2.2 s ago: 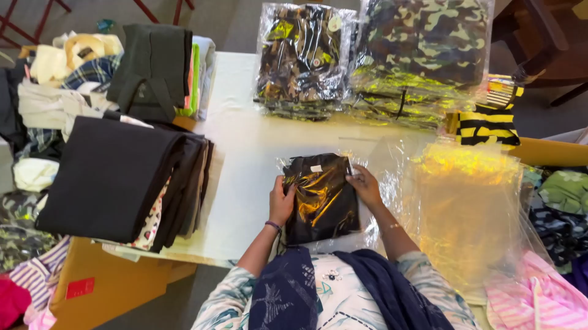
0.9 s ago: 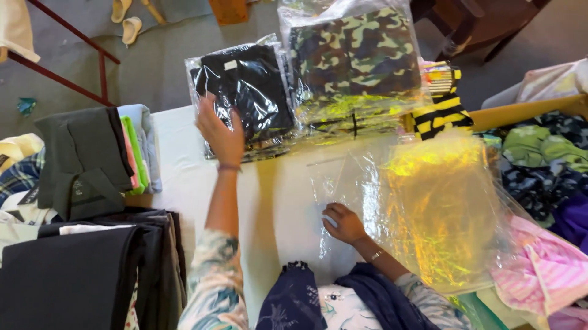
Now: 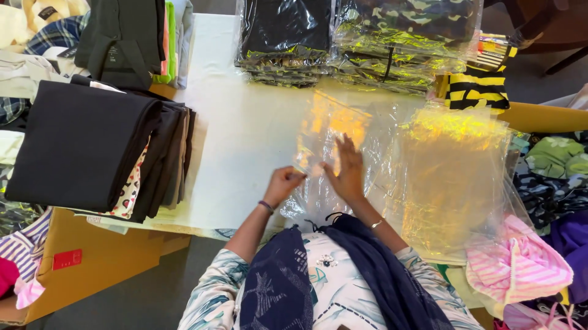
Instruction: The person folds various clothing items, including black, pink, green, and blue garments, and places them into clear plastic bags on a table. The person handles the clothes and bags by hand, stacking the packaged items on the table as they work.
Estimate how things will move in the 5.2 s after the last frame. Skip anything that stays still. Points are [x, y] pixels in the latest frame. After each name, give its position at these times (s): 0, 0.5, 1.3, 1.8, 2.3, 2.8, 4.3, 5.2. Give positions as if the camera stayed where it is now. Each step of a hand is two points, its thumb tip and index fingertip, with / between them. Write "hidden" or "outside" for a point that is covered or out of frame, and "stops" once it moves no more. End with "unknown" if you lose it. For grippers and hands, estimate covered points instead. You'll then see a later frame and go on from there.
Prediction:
dark gray polo shirt: [124, 37] [124, 37] [124, 37] [124, 37] [124, 37] [129, 26] [251, 93] [291, 156]
clear plastic bag: [333, 147] [320, 159] [360, 135] [298, 147] [305, 159] stops
left hand: [303, 178]/[303, 179] [290, 178]/[292, 165] [321, 166]/[320, 148] [269, 155]/[261, 140] [186, 81]/[178, 63] [164, 36]/[158, 37] [213, 113]/[220, 107] [271, 179]/[261, 174]
right hand: [321, 164]/[335, 139] [400, 174]/[416, 164] [353, 180]/[347, 176] [309, 177]/[305, 171] [301, 187]/[303, 162] [299, 188]/[302, 164] [326, 142]/[313, 135] [317, 165]/[330, 149]

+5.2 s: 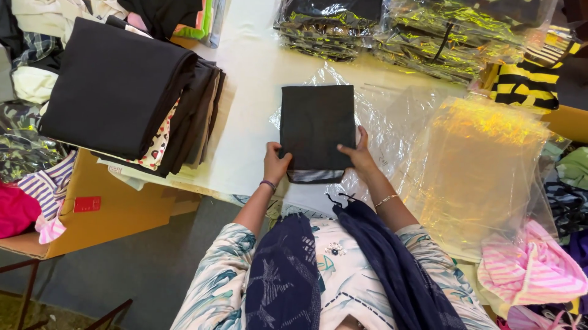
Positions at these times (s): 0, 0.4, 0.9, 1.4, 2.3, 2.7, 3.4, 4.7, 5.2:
dark gray polo shirt: [318, 128] [322, 126] [429, 108] [446, 141] [350, 191] [350, 183] [316, 166] [306, 122] [313, 117]
clear plastic bag: [326, 115] [326, 115] [326, 115] [319, 125] [296, 120] [292, 128] [279, 139] [309, 128] [315, 124]
left hand: [289, 153]/[279, 146] [333, 191]/[338, 175] [332, 175]/[331, 150] [330, 163]/[329, 160] [316, 151]/[320, 146] [310, 169]/[320, 159] [324, 183]/[337, 167] [294, 162]/[275, 134] [299, 182]/[312, 167]
right hand: [340, 143]/[354, 129] [311, 160]/[329, 142] [407, 144]/[422, 144] [427, 175]/[440, 178] [369, 224]/[376, 214] [358, 214]/[364, 204] [332, 203]/[335, 194] [308, 145]/[316, 120] [393, 170]/[388, 160]

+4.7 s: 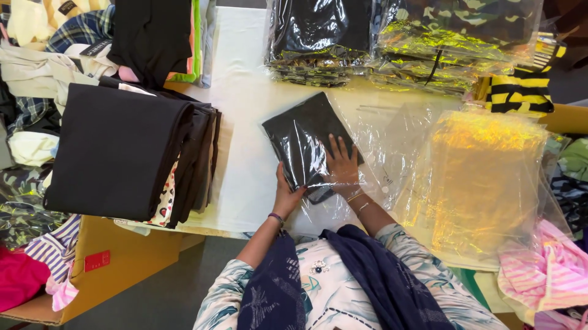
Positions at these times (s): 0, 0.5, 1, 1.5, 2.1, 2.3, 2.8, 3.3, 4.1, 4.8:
left hand: [304, 187]/[281, 161] [311, 205]/[322, 189] [299, 208]/[306, 196] [294, 203]/[296, 201] [273, 184]/[278, 188] [285, 198]/[284, 195] [280, 211]/[288, 198] [274, 183]/[278, 187] [288, 197]/[290, 199] [268, 184]/[271, 191]
right hand: [315, 168]/[321, 142] [405, 183]/[398, 174] [376, 175]/[365, 167] [370, 179]/[362, 171] [355, 189]/[358, 177] [358, 191]/[359, 188] [359, 193]/[355, 186] [366, 173]/[368, 176] [370, 176]/[373, 176] [352, 188]/[345, 176]

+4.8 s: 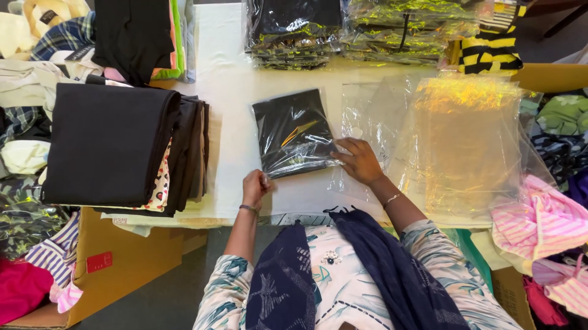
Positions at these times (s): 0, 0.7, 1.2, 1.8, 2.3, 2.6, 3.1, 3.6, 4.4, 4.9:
dark gray polo shirt: [295, 133] [317, 163] [319, 165] outside outside outside stops
clear plastic bag: [295, 133] [317, 163] [319, 165] outside outside outside stops
clear plastic bag: hidden hidden hidden hidden hidden hidden hidden [461, 152] [272, 116] [316, 146]
left hand: [260, 171]/[263, 177] [273, 131]/[268, 126] [292, 154]/[287, 143] outside outside outside outside [306, 26]/[306, 11] [253, 114]/[260, 119] [281, 163]/[280, 149]
right hand: [341, 165]/[332, 153] [345, 108]/[343, 113] [341, 140]/[344, 129] [355, 149]/[356, 133] [354, 147]/[355, 132] [354, 147]/[355, 133] [361, 148]/[363, 133] [456, 142]/[458, 139] [367, 168]/[370, 157] [342, 150]/[347, 131]

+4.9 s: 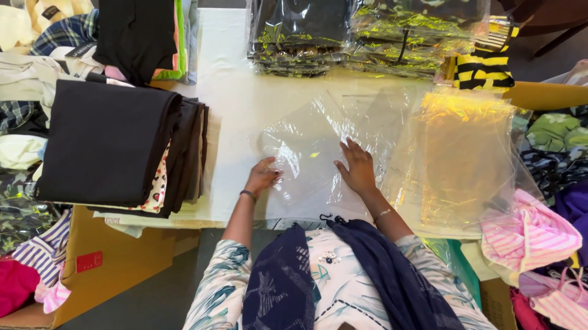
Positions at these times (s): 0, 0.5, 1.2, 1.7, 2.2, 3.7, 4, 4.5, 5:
clear plastic bag: [311, 156] [302, 144] [312, 166] stops
black garment with round badge: [136, 37] [136, 37] [136, 37] [144, 33] [179, 14] [306, 120] [338, 159] [346, 148] [392, 151]
pink garment with purple lettering: hidden hidden [178, 37] [178, 37] [196, 63] [263, 106] stops
left hand: [275, 172]/[274, 158] [280, 157]/[267, 139] [192, 57]/[163, 31] [156, 34]/[151, 29] [163, 33]/[158, 20] [277, 163]/[282, 135] [292, 141]/[298, 137] [350, 199]/[349, 171] [317, 177]/[307, 180]
right hand: [336, 161]/[342, 143] [316, 198]/[310, 171] [300, 187]/[297, 172] [323, 189]/[322, 181] [315, 162]/[311, 157] [324, 154]/[341, 109] [360, 159]/[363, 145] [338, 164]/[349, 155] [388, 158]/[395, 159]

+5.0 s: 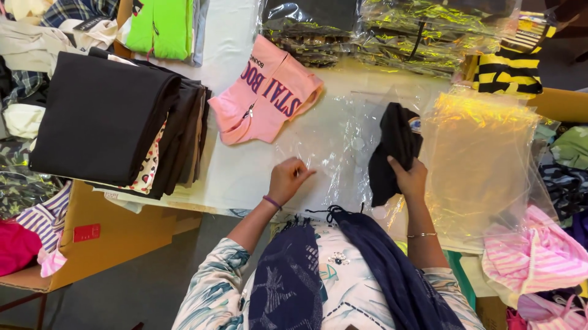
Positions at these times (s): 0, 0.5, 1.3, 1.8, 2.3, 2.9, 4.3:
clear plastic bag: [317, 156] [326, 138] [341, 135] [354, 135] [373, 126] [368, 135] [356, 148]
black garment with round badge: [395, 151] [416, 164] [349, 181] [354, 149] [368, 128] [367, 116] [355, 140]
left hand: [313, 172]/[302, 174] [327, 179]/[331, 168] [355, 163]/[362, 156] [386, 180]/[393, 168] [382, 178]/[391, 159] [345, 188]/[339, 157] [330, 201]/[330, 163]
right hand: [390, 158]/[398, 159] [414, 185]/[426, 179] [372, 211]/[369, 191] [366, 175]/[373, 175] [367, 160]/[373, 150] [360, 141]/[376, 128] [353, 170]/[369, 147]

